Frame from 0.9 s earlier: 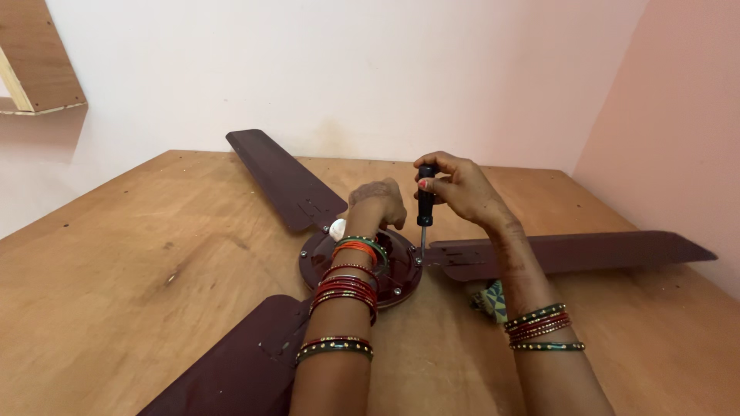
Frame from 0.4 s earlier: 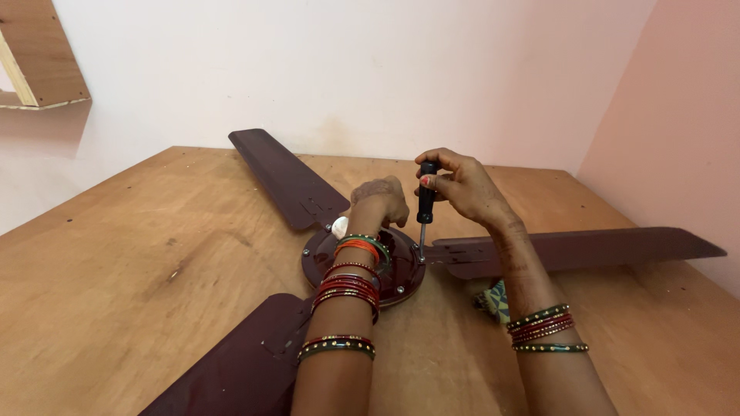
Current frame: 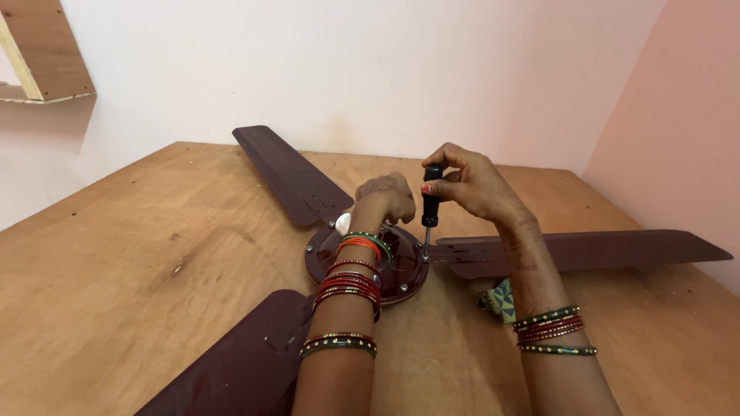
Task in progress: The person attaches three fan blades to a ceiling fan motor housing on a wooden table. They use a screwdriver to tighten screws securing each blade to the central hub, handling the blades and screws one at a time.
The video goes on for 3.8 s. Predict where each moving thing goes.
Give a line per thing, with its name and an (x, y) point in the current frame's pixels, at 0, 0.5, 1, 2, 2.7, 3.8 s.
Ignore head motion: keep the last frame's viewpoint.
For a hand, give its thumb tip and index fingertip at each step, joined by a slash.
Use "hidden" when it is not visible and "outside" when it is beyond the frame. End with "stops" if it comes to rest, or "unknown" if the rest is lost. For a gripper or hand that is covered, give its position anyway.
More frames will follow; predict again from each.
left hand: (404, 216)/(407, 213) (413, 181)/(418, 183) (445, 213)/(407, 173) (450, 220)/(455, 219) (451, 227)/(451, 224) (439, 226)/(449, 232)
right hand: (425, 187)/(425, 171) (423, 191)/(455, 183) (406, 179)/(421, 179) (445, 198)/(445, 190) (432, 193)/(445, 192) (426, 199)/(431, 193)

